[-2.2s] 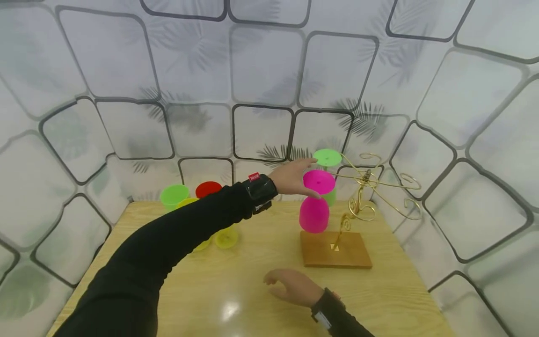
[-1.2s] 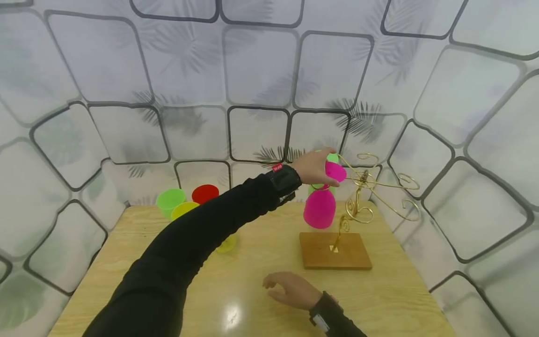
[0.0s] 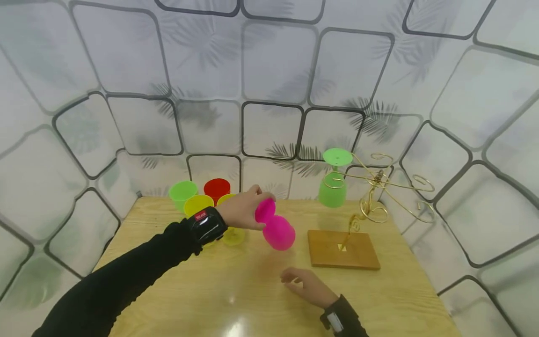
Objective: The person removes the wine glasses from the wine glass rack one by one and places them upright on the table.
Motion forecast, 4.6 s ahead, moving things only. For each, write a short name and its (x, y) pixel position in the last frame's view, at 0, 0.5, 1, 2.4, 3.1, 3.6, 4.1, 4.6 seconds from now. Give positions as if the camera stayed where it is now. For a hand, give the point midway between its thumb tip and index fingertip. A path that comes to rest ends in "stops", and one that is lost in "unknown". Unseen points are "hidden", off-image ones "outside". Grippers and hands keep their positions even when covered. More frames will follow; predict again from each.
pink plastic wine glass: (275, 227) (288, 231) (290, 238) (171, 232) (173, 224) stops
left hand: (271, 212) (264, 262) (269, 268) (169, 225) (162, 217) (248, 211) (291, 229) (296, 233)
right hand: (282, 280) (297, 244) (295, 231) (282, 243) (281, 243) (288, 228) (308, 177) (328, 148)

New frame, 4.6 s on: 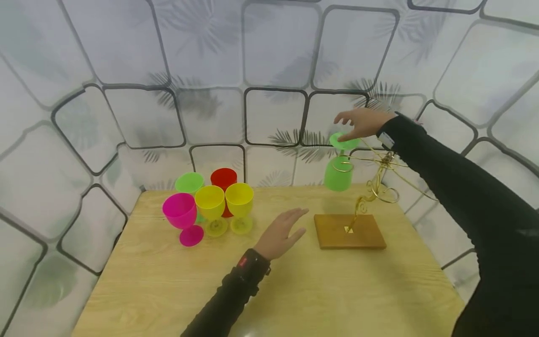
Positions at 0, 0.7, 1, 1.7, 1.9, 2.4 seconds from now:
green plastic wine glass: (339, 166) (338, 159) (347, 157) (336, 162) (315, 159) (271, 182)
left hand: (306, 220) (306, 228) (304, 230) (308, 227) (306, 227) (297, 231)
right hand: (335, 133) (339, 136) (346, 134) (331, 137) (311, 136) (267, 161)

